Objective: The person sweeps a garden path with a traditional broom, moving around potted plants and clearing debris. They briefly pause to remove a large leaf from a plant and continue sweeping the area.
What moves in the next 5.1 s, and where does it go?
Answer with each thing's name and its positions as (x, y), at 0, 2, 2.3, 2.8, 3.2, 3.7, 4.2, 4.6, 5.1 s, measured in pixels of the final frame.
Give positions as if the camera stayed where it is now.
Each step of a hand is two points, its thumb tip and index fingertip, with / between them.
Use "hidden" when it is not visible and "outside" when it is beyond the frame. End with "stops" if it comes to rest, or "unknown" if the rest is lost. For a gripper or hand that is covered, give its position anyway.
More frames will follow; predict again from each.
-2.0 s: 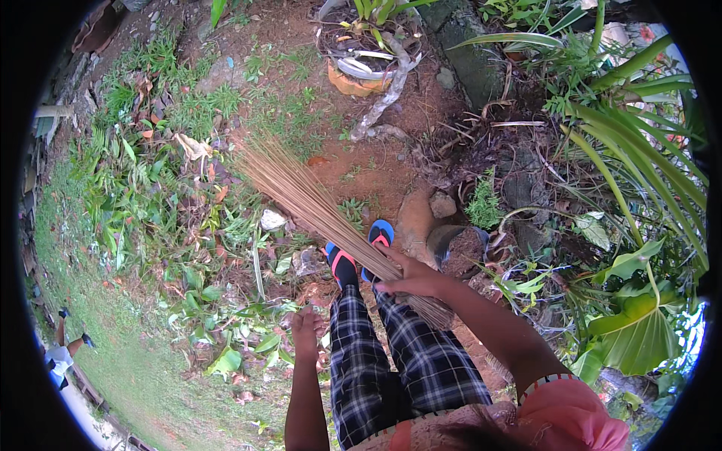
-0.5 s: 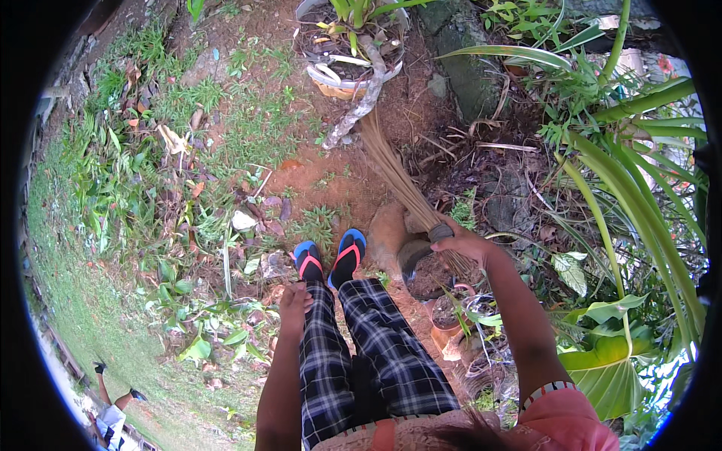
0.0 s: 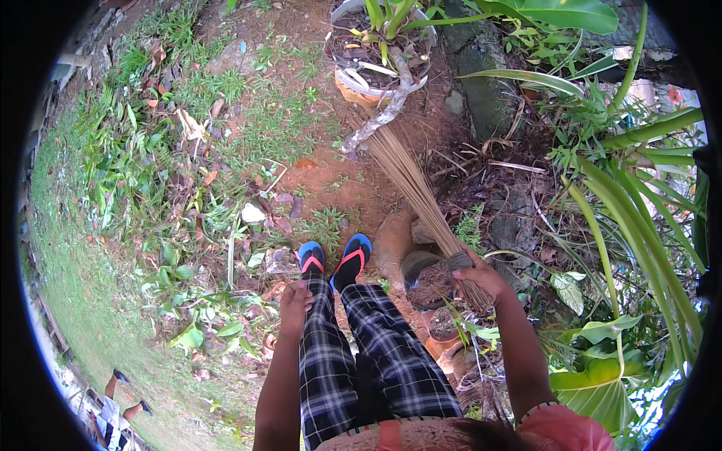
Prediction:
stick broom: (422, 203) (336, 225) (346, 235) (335, 244) (340, 240) (255, 238) (214, 253) (252, 208) (270, 273)
left hand: (302, 285)/(304, 285) (252, 303)/(258, 304) (254, 302)/(260, 302) (255, 299)/(260, 299) (251, 297)/(256, 297) (254, 300)/(259, 300) (251, 310)/(257, 311) (245, 313)/(250, 312) (239, 311)/(243, 310)
right hand: (455, 274)/(454, 244) (325, 293)/(347, 264) (340, 306)/(361, 273) (362, 321)/(374, 283) (373, 309)/(378, 270) (334, 304)/(328, 263) (289, 269)/(276, 229) (283, 247)/(291, 217) (312, 325)/(317, 288)

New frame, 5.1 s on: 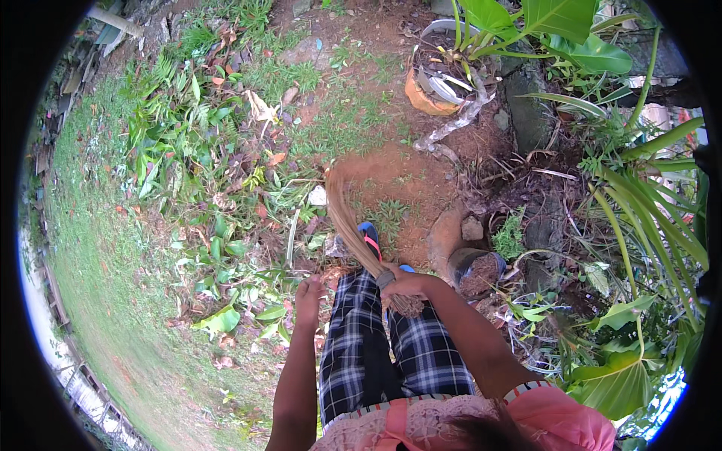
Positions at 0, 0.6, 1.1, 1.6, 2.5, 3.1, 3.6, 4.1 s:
stick broom: (355, 242) (397, 290) (406, 298) (417, 325) (454, 344) (438, 362) (449, 388) (426, 398)
left hand: (316, 279)/(317, 280) (328, 320)/(331, 317) (327, 337)/(328, 335) (318, 345)/(318, 341) (332, 362)/(330, 359) (316, 375)/(315, 367) (258, 361)/(257, 355) (281, 342)/(281, 338)
right hand: (395, 291)/(397, 260) (435, 343)/(431, 314) (429, 342)/(428, 314) (436, 359)/(435, 339) (444, 393)/(458, 368) (425, 414)/(444, 392) (413, 429)/(434, 417) (390, 434)/(397, 428)

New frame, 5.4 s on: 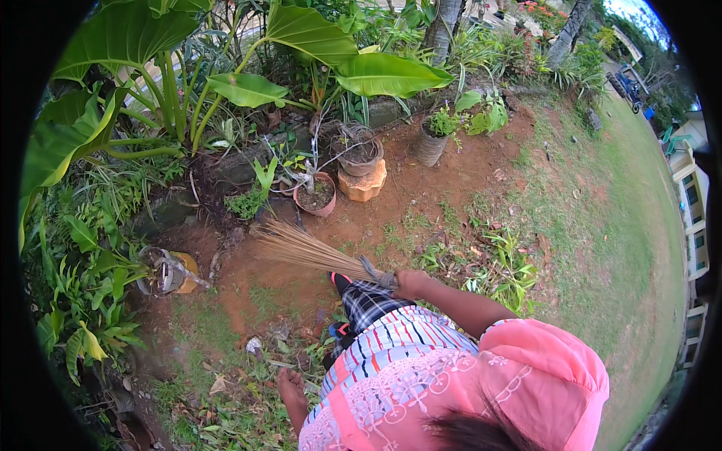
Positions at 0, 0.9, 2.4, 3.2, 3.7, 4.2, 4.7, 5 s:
stick broom: (329, 259) (265, 290) (176, 296) (154, 323) (145, 322) (151, 324) (149, 316) (141, 309)
left hand: (282, 370)/(286, 370) (293, 410)/(297, 408) (209, 382)/(212, 377) (207, 381)/(211, 378) (198, 370)/(203, 369) (193, 367)/(198, 366) stops
right hand: (393, 297)/(400, 278) (337, 285)/(330, 259) (196, 266)/(190, 253) (159, 320)/(165, 315) (146, 316)/(151, 315) (151, 318)/(157, 313) (150, 313)/(154, 307) (147, 315)/(152, 309)

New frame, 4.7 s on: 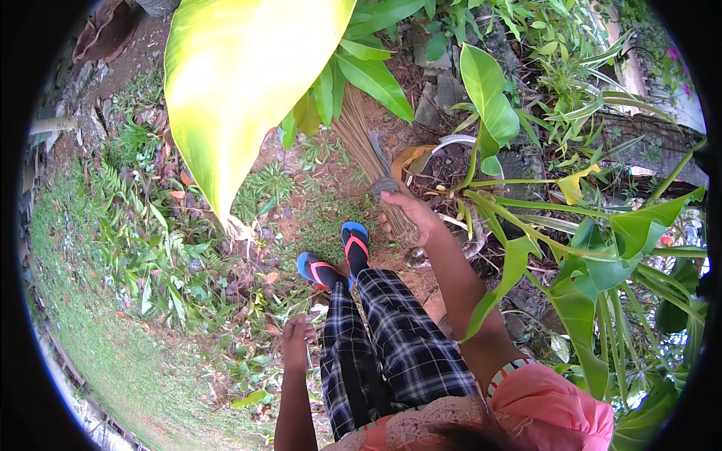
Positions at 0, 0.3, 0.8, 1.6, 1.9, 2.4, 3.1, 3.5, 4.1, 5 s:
stick broom: (372, 163) (388, 135) (344, 204) (365, 206) (352, 175) (310, 200) (280, 136) (312, 89) (282, 64) (278, 163)
left hand: (301, 320)/(304, 319) (297, 321)/(301, 320) (300, 322)/(302, 322) (291, 325)/(295, 324) (290, 320)/(294, 317) (292, 329)/(297, 326) (272, 329)/(278, 325) (265, 305)/(273, 304) (258, 269)/(267, 267) (261, 278)/(269, 275)
right hand: (389, 195)/(392, 179) (378, 172)/(386, 165) (372, 240)/(365, 235) (390, 240)/(392, 225) (362, 203)/(366, 188) (342, 239)/(350, 207) (356, 180)/(351, 150) (368, 131)/(374, 107) (334, 101)/(332, 98) (384, 179)/(372, 152)

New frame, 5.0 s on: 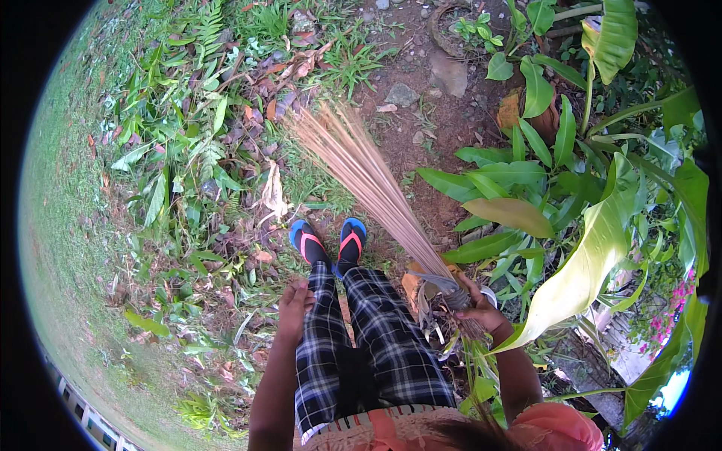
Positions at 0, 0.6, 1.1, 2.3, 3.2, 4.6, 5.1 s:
stick broom: (389, 214) (460, 188) (399, 224) (398, 166) (452, 125) (394, 15) (430, 15)
left hand: (302, 285)/(307, 285) (297, 282)/(300, 282) (286, 281)/(289, 280) (198, 323)/(203, 318) (217, 304)/(226, 302) (276, 248)/(282, 252) (267, 234)/(273, 240)
right hand: (456, 301)/(457, 274) (474, 270)/(473, 252) (429, 315)/(427, 294) (438, 312)/(458, 282) (469, 178)/(476, 167) (478, 87)/(469, 56) (527, 63)/(509, 44)

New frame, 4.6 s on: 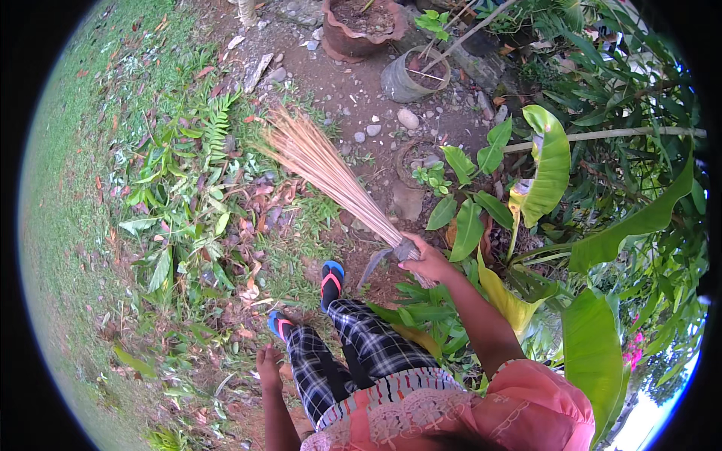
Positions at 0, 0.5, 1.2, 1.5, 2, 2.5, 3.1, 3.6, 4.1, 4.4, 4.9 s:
stick broom: (355, 201) (383, 197) (339, 213) (382, 171) (412, 158) (418, 146) (373, 128) (303, 168) (266, 191) (329, 99) (308, 142)
left hand: (269, 346)/(272, 347) (264, 338)/(267, 341) (268, 330)/(270, 331) (269, 327)/(271, 328) (260, 318)/(263, 320) (250, 290)/(253, 292) (218, 266)/(221, 268) (214, 272)/(218, 274) (216, 279)/(220, 281) (216, 289)/(221, 292) (216, 291)/(220, 293)
right hand: (402, 266)/(404, 234) (445, 240)/(441, 215) (416, 257)/(405, 222) (387, 222)/(395, 200) (407, 207)/(420, 185) (432, 213)/(437, 189) (407, 199)/(408, 175) (387, 219)/(374, 188) (338, 196)/(318, 165) (326, 143)/(338, 127) (365, 200)/(361, 177)

